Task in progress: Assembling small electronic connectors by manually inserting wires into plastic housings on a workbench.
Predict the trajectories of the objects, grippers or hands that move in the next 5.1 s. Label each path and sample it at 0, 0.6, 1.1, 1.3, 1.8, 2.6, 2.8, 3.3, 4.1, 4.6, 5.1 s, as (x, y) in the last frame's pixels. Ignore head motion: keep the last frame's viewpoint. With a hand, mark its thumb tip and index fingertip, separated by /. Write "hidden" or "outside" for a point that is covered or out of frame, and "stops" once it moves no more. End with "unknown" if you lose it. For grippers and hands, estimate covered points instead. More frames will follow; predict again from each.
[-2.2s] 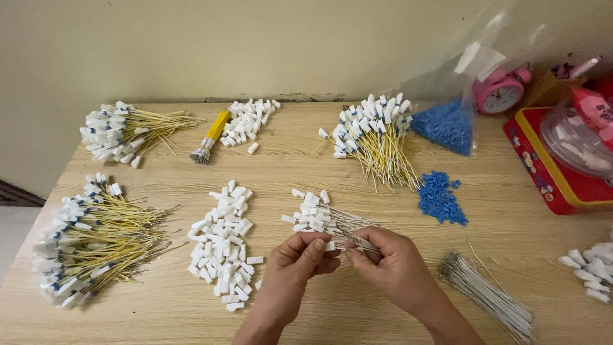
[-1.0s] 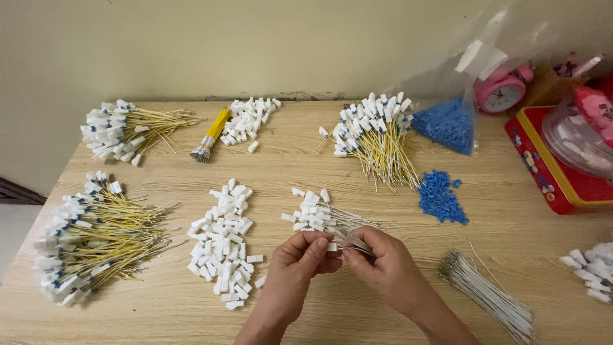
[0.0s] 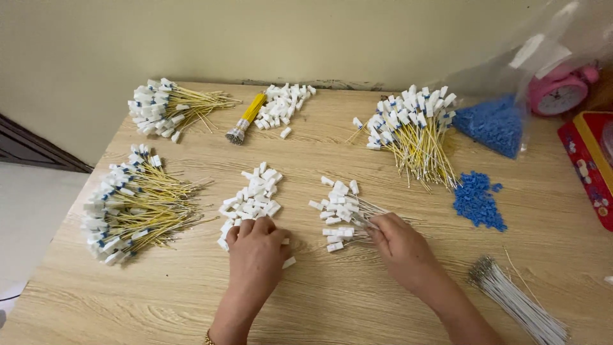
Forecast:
small bunch of grey wires: (367, 223) (387, 218) (390, 228) (389, 229) (391, 229) (386, 234) (380, 235) (366, 237) (380, 221) (387, 229) (386, 233)
white plastic connector housing: hidden (335, 223) (361, 228) (358, 226) (354, 230) (357, 235) (356, 235) (346, 239) (336, 249) hidden hidden
left hand: (288, 249)/(288, 235) (335, 227)/(339, 214) (359, 229)/(365, 229) (355, 227)/(363, 228) (342, 220)/(357, 225) (347, 224)/(359, 231) (346, 222)/(356, 231) (338, 228)/(347, 236) (308, 257)/(306, 249) (349, 233)/(357, 233) (336, 225)/(351, 230)
right hand: (370, 233)/(373, 229) (387, 227)/(380, 221) (377, 236)/(375, 232) (376, 236)/(377, 238) (377, 237)/(377, 237) (374, 240)/(379, 238) (373, 245)/(373, 235) (359, 246)/(363, 241) (381, 227)/(381, 222) (373, 239)/(370, 232) (374, 240)/(371, 237)

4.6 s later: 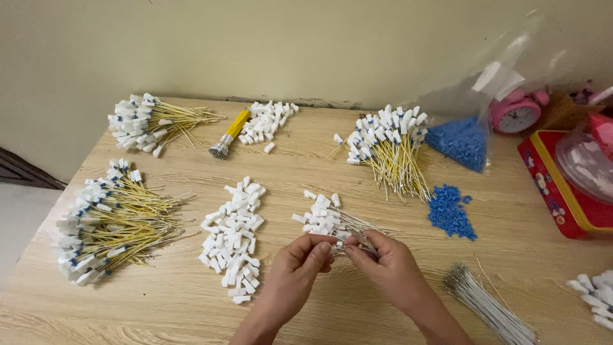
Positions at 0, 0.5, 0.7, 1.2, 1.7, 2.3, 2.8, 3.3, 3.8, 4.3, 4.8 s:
small bunch of grey wires: (364, 241) (363, 245) (361, 247) (361, 248) (354, 250) (349, 253) (350, 253) (345, 258) (342, 242) (359, 236) (362, 240)
white plastic connector housing: (334, 246) (326, 248) (324, 248) (326, 250) (328, 249) (327, 249) (325, 248) (326, 250) (314, 263) stops
left hand: (327, 247)/(335, 246) (315, 239)/(329, 243) (315, 239)/(329, 243) (317, 239)/(330, 244) (319, 236)/(331, 240) (317, 236)/(329, 243) (313, 235)/(328, 240) (317, 236)/(330, 243) (285, 220)/(281, 219) (253, 212)/(249, 201) (294, 222)/(289, 216)
right hand: (351, 251)/(347, 244) (351, 253)/(348, 249) (351, 256)/(351, 250) (348, 256)/(347, 254) (347, 259)/(349, 248) (340, 262)/(346, 251) (343, 261)/(343, 247) (343, 265)/(340, 251) (346, 250)/(341, 236) (353, 243)/(357, 244) (346, 247)/(349, 247)

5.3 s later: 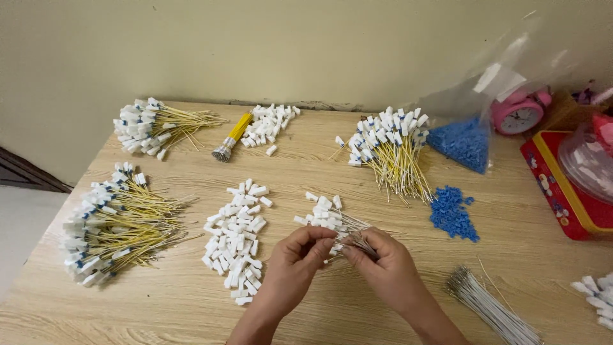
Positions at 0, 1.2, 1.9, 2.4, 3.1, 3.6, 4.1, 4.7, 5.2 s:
small bunch of grey wires: (363, 244) (356, 243) (350, 238) (363, 237) (363, 246) (370, 243) (365, 245) (362, 245) (360, 244)
white plastic connector housing: (330, 242) (335, 244) (316, 264) (316, 264) hidden hidden hidden hidden hidden
left hand: (328, 242)/(335, 238) (328, 242)/(335, 239) (276, 215)/(266, 204) (257, 203)/(259, 200) (335, 247)/(339, 246) (326, 239)/(332, 241) (320, 237)/(329, 238) stops

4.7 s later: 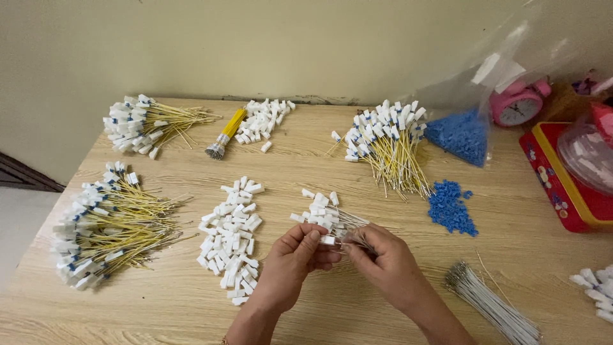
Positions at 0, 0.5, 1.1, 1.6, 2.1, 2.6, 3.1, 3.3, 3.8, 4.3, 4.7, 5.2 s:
small bunch of grey wires: (360, 242) (358, 242) (350, 248) (356, 229) (359, 234) (366, 236) (361, 240) (365, 241) (356, 247) (355, 246) (348, 245) (351, 236)
white plastic connector housing: (328, 240) (330, 241) (331, 245) (316, 263) hidden hidden hidden hidden hidden hidden hidden hidden
white plastic connector housing: hidden hidden hidden hidden (319, 236) (333, 240) (334, 246) (329, 240) (325, 244) (329, 245) (330, 241) hidden
white plastic connector housing: hidden hidden hidden hidden hidden (323, 238) (324, 250) (320, 236) (314, 235) (314, 240) (317, 241) (309, 239)
left hand: (315, 233)/(325, 234) (319, 233)/(328, 234) (322, 236)/(328, 237) (252, 190)/(255, 187) (312, 237)/(319, 225) (327, 244)/(333, 236) (335, 252)/(344, 234) (323, 243)/(329, 230) (315, 236)/(319, 228) (320, 241)/(320, 236) (324, 241)/(323, 237) (320, 242)/(319, 228)
right hand: (348, 251)/(346, 243) (350, 250)/(353, 244) (344, 253)/(346, 245) (349, 235)/(348, 222) (346, 241)/(345, 239) (353, 242)/(347, 236) (345, 244)/(341, 241) (350, 244)/(350, 246) (341, 255)/(345, 253) (341, 252)/(342, 249) (339, 251)/(343, 244) (343, 241)/(347, 239)

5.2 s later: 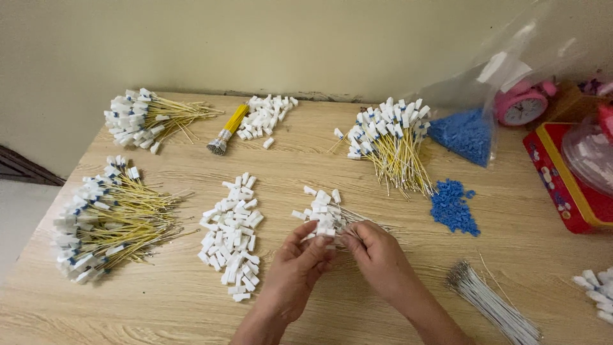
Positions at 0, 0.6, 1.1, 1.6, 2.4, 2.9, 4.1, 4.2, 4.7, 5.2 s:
small bunch of grey wires: (352, 234) (356, 233) (357, 244) (363, 243) (358, 244) (351, 249) (359, 230) (359, 231) (361, 239) (361, 241)
white plastic connector housing: (310, 237) (324, 237) (332, 242) (333, 239) (334, 240) (334, 246) hidden hidden hidden hidden
left hand: (321, 239)/(320, 226) (314, 238)/(327, 232) (325, 240)/(331, 240) (325, 241)/(333, 237) (324, 239)/(330, 236) (328, 245)/(332, 245) (258, 190)/(253, 185) (267, 194)/(261, 187) (318, 230)/(322, 223) (326, 235)/(326, 229)
right hand: (344, 239)/(349, 237) (349, 240)/(346, 235) (344, 249)/(343, 249) (348, 247)/(346, 242) (349, 249)/(350, 242) (343, 254)/(344, 254) (355, 240)/(349, 219) (357, 237)/(351, 225) (356, 248)/(354, 236) (355, 248)/(356, 236)

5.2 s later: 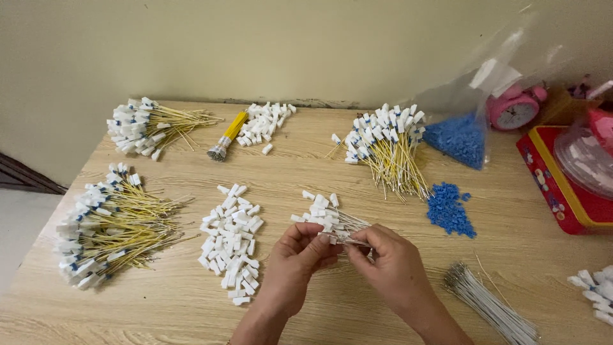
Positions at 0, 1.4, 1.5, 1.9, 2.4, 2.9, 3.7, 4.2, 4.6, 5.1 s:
small bunch of grey wires: (356, 242) (348, 243) (344, 239) (352, 230) (360, 233) (367, 233) (359, 243) (354, 247) (355, 247) (346, 234)
left hand: (322, 237)/(322, 232) (323, 233)/(322, 229) (302, 219)/(294, 208) (241, 194)/(238, 190) (239, 192)/(246, 187) (256, 194)/(259, 187) (311, 232)/(314, 231) (320, 236)/(322, 237) (323, 235)/(324, 238) (300, 206)/(287, 195)
right hand: (351, 249)/(352, 238) (344, 251)/(345, 244) (341, 249)/(342, 243) (353, 237)/(353, 224) (354, 241)/(350, 236) (355, 242)/(354, 240) (348, 251)/(348, 244) (344, 253)/(345, 242) (345, 253)/(348, 248) (346, 241)/(344, 236)

